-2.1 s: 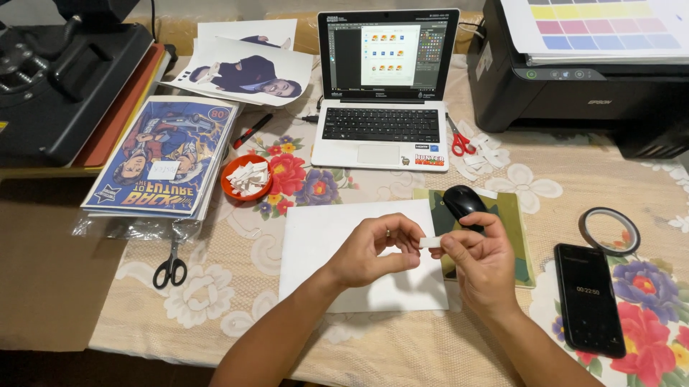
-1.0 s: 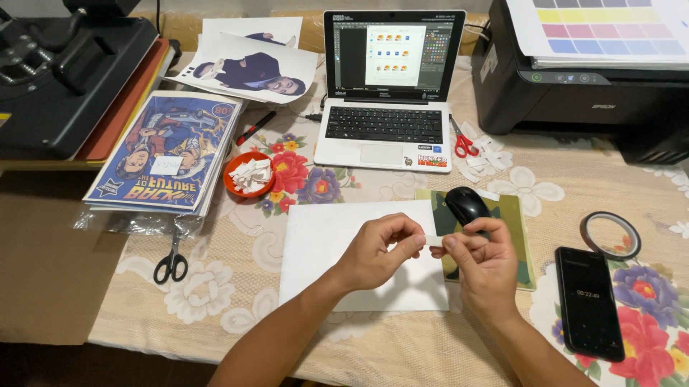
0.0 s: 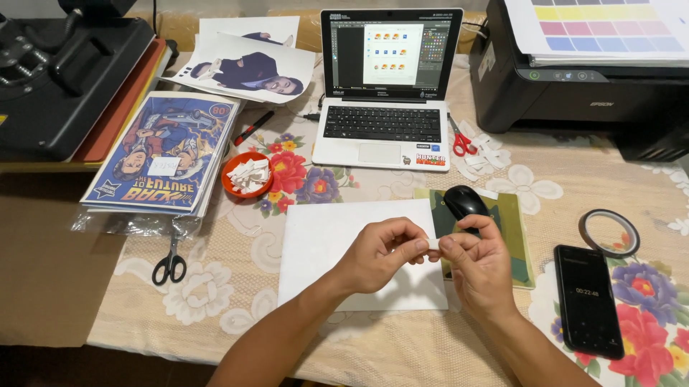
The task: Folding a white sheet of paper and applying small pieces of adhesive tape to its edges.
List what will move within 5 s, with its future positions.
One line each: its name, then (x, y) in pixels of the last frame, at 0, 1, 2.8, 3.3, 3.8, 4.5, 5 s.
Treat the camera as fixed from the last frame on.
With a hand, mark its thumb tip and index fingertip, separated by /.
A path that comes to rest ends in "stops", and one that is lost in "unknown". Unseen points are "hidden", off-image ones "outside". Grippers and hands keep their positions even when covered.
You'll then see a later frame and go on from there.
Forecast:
left hand: (425, 244)/(430, 251) (426, 251)/(424, 254) (243, 178)/(244, 171) (268, 178)/(266, 174) (275, 181)/(274, 177) (298, 192)/(297, 189) (373, 260)/(372, 203)

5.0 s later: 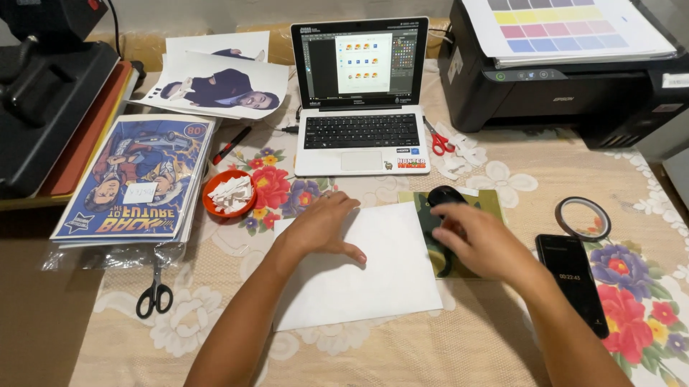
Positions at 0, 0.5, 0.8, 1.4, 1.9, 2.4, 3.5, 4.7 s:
white sheet of paper: (353, 264) (354, 264) (351, 262) (364, 244) (351, 199) (349, 175) (357, 175) (356, 182)
left hand: (363, 267)/(356, 210) (379, 255)/(365, 207) (378, 257)/(371, 206) (362, 222)/(358, 179) (318, 154)/(305, 142) (297, 144)/(281, 135) (296, 182)/(273, 161) (333, 242)/(323, 214)
right hand: (440, 235)/(436, 214) (432, 303)/(444, 266) (433, 296)/(438, 263) (447, 246)/(459, 214) (417, 226)/(426, 181) (418, 227)/(431, 194) (436, 230)/(451, 208) (448, 223)/(451, 216)

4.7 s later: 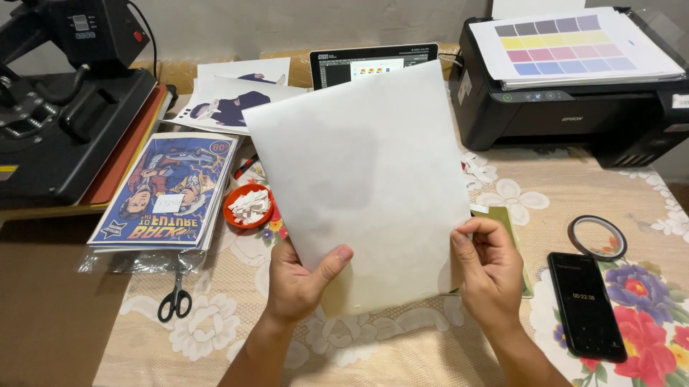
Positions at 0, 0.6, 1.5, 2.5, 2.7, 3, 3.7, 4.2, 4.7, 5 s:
white sheet of paper: (368, 193) (366, 190) (369, 211) (399, 235) (398, 241) (409, 242) (353, 266) (359, 267) stops
small white tape piece: hidden hidden hidden hidden hidden hidden (452, 248) (419, 263) (421, 258) (424, 257)
left hand: (346, 249)/(337, 224) (346, 247)/(342, 239) (346, 239)/(342, 241) (355, 246)/(364, 220) (364, 249)/(375, 227) (361, 251)/(374, 226) (330, 262)/(310, 238) (384, 221)/(383, 204) (451, 184)/(449, 187) (455, 187)/(455, 177)
right hand: (457, 235)/(460, 229) (456, 235)/(462, 226) (475, 233)/(477, 231) (447, 259)/(432, 233) (437, 268)/(422, 241) (435, 267)/(427, 246) (467, 246)/(457, 242) (422, 264)/(419, 257) (428, 259)/(428, 250) (431, 257)/(431, 250)

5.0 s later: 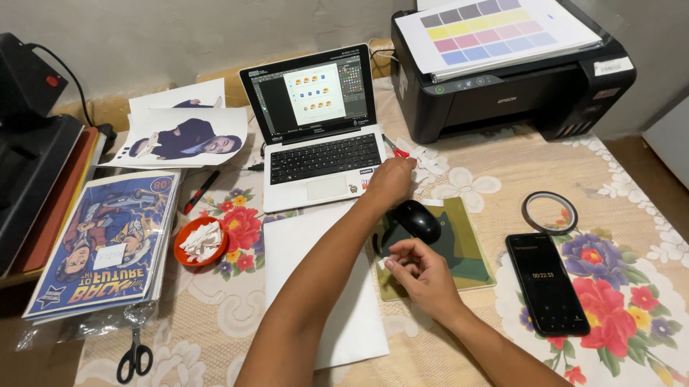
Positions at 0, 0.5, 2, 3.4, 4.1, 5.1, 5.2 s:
small white tape piece: (383, 263) (385, 262) (394, 215) (465, 133) (467, 132) (474, 138) (443, 156)
translucent tape strip: hidden (419, 162) (391, 232) (339, 247) (344, 248) stops
left hand: (411, 183)/(409, 173) (416, 175)/(416, 176) (373, 238)/(366, 215) (324, 251)/(315, 245) (331, 252)/(321, 246) stops
right hand: (390, 263)/(390, 255) (392, 264)/(393, 255) (389, 238)/(412, 206) (459, 143)/(477, 126) (455, 162)/(479, 124) (451, 166)/(484, 127) (436, 179)/(460, 140)

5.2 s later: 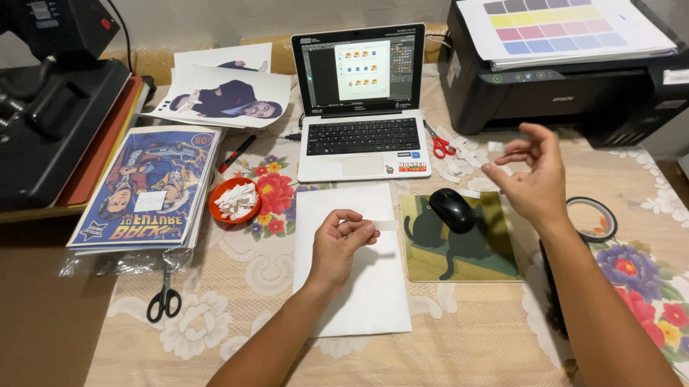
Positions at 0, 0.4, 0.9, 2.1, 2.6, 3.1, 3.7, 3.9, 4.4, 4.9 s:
small white tape piece: (495, 146) (407, 221) (398, 227) (397, 231) (397, 232) (397, 234) (397, 236) (397, 237) (397, 239) (413, 242)
translucent tape strip: (383, 226) (394, 223) (394, 227) (394, 231) (394, 232) (395, 234) (394, 236) (395, 237) (394, 239) (403, 243)
left hand: (371, 226)/(360, 220) (382, 227)/(366, 220) (385, 231)/(367, 222) (388, 234)/(370, 224) (389, 236)/(370, 226) (388, 238)/(369, 228) (388, 240)/(369, 223) (387, 241)/(369, 220) (388, 244)/(371, 220) (392, 248)/(380, 224)
right hand: (484, 169)/(517, 132) (405, 233)/(412, 212) (396, 231)/(401, 219) (396, 237)/(402, 231) (395, 236)/(404, 231) (395, 236)/(407, 233) (397, 238)/(409, 235) (396, 239)/(408, 237) (398, 243)/(407, 240) (402, 247)/(417, 229)

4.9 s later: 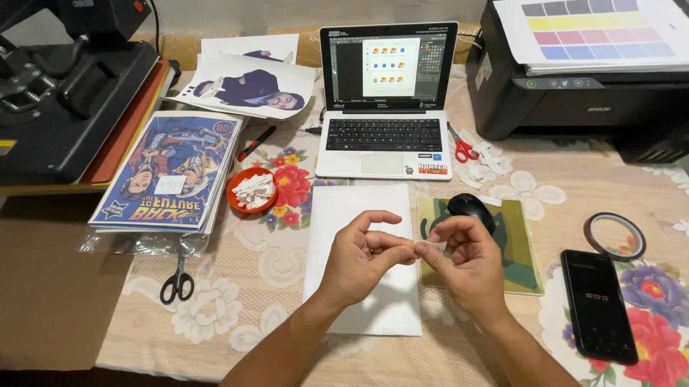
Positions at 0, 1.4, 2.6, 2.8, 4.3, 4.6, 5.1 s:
small white tape piece: (433, 245) (431, 240) (418, 240) stops
left hand: (411, 250)/(400, 224) (414, 251)/(410, 238) (408, 246)/(399, 229) (406, 243)/(396, 227) (410, 249)/(396, 230) (409, 248)/(395, 231) (408, 249)/(398, 225)
right hand: (420, 249)/(438, 232) (425, 248)/(437, 247) (418, 246)/(427, 240) (421, 247)/(427, 242) stops

